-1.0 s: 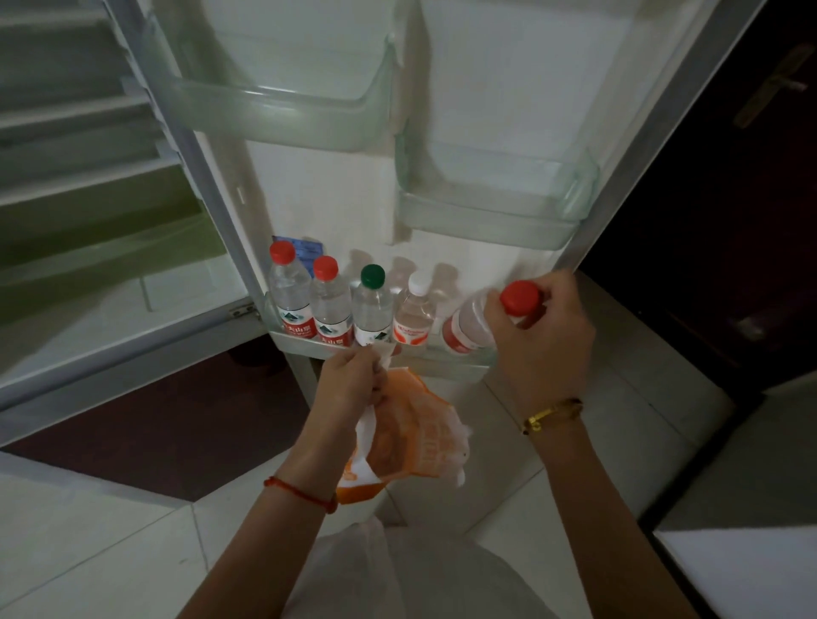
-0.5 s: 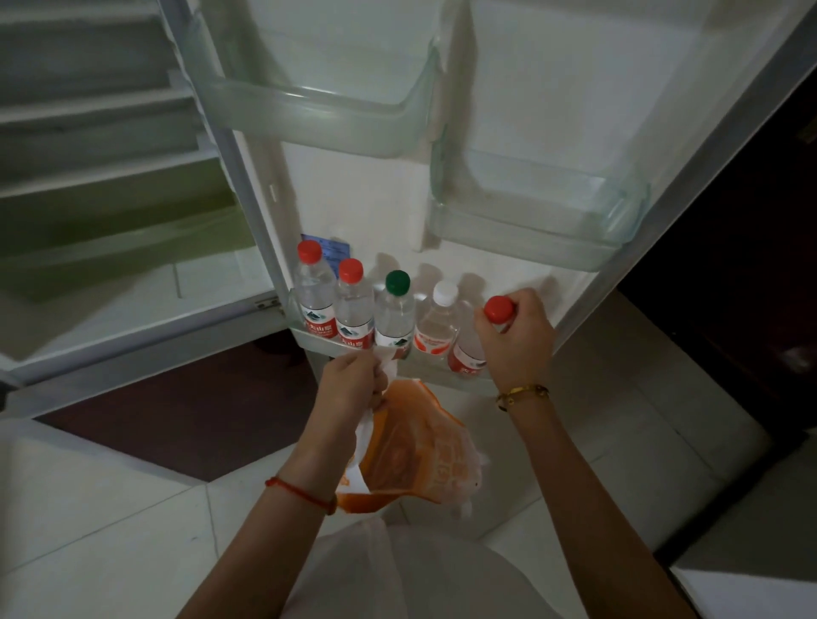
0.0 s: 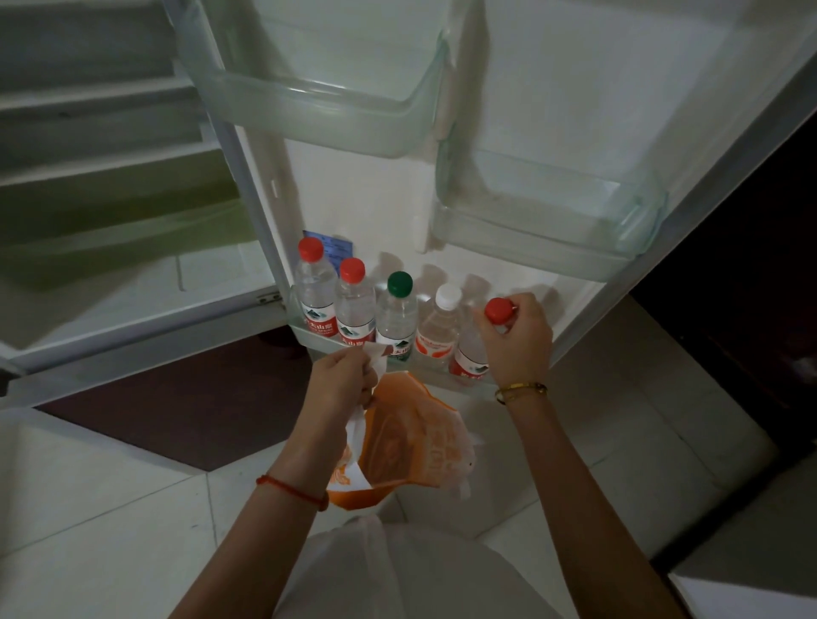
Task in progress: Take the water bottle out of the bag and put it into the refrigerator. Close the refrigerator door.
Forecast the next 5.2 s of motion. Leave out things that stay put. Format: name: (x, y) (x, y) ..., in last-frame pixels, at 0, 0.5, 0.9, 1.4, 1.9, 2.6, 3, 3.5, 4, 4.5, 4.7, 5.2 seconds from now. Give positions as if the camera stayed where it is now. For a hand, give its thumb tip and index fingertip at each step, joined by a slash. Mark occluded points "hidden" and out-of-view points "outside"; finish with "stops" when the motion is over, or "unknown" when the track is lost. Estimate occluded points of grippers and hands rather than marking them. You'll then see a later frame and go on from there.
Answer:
clear water bottle with red cap: (477, 345) (479, 342) (479, 342) (479, 342) (479, 342) (479, 342) (479, 342) (479, 342) (482, 336) (485, 329) (481, 356) (443, 437)
orange and white bag: (402, 439) (388, 434) (339, 444) (229, 467) (144, 495) (192, 518) stops
upper refrigerator door: (460, 166) (460, 166) (460, 166) (460, 166) (460, 166) (460, 166) (460, 166) (460, 166) (460, 166) (456, 80) (464, 96) (460, 171)
left hand: (367, 358)/(377, 365) (353, 354)/(364, 365) (286, 378)/(305, 388) (175, 431)/(187, 431) (104, 434)/(120, 446) (222, 325)/(233, 302) (291, 319)/(300, 288) (479, 333)/(486, 294) (767, 305)/(780, 246) (764, 310)/(779, 235) (783, 331)/(795, 260) (775, 440)/(785, 380)
right hand: (473, 306)/(500, 308) (460, 311)/(484, 314) (400, 339)/(405, 345) (312, 356)/(319, 364) (269, 357)/(275, 365) (346, 326)/(346, 323) (422, 322)/(423, 311) (611, 323)/(611, 306) (768, 235)/(780, 196) (808, 192)/(712, 194) (812, 217)/(710, 218) (778, 354)/(738, 317)

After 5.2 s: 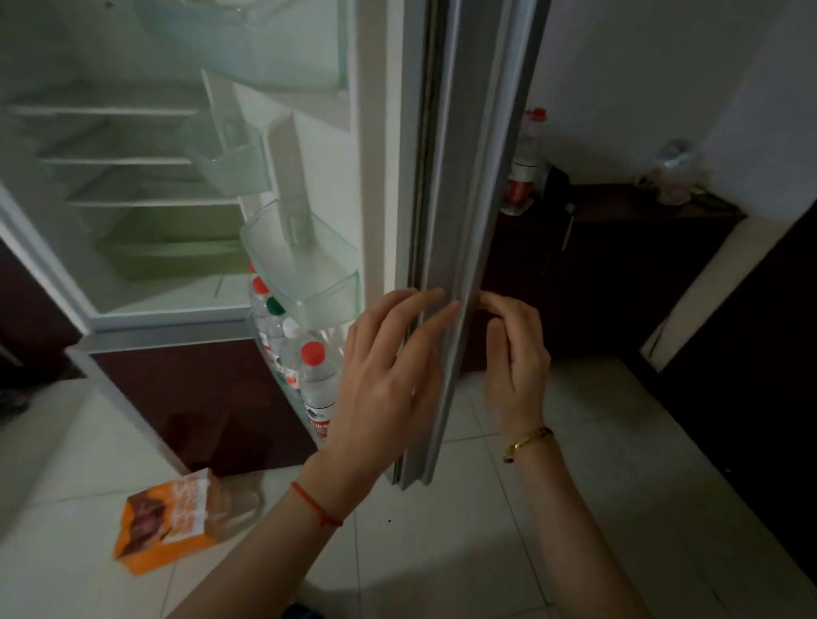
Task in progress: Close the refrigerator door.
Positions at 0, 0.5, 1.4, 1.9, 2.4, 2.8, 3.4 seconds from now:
upper refrigerator door: (370, 211) (296, 226) (135, 202) (127, 172) (136, 153) (156, 152) (178, 152)
left hand: (429, 338)/(443, 303) (257, 382)/(260, 332) outside outside outside outside outside
right hand: (496, 317)/(481, 294) (304, 348)/(331, 274) outside outside outside outside outside

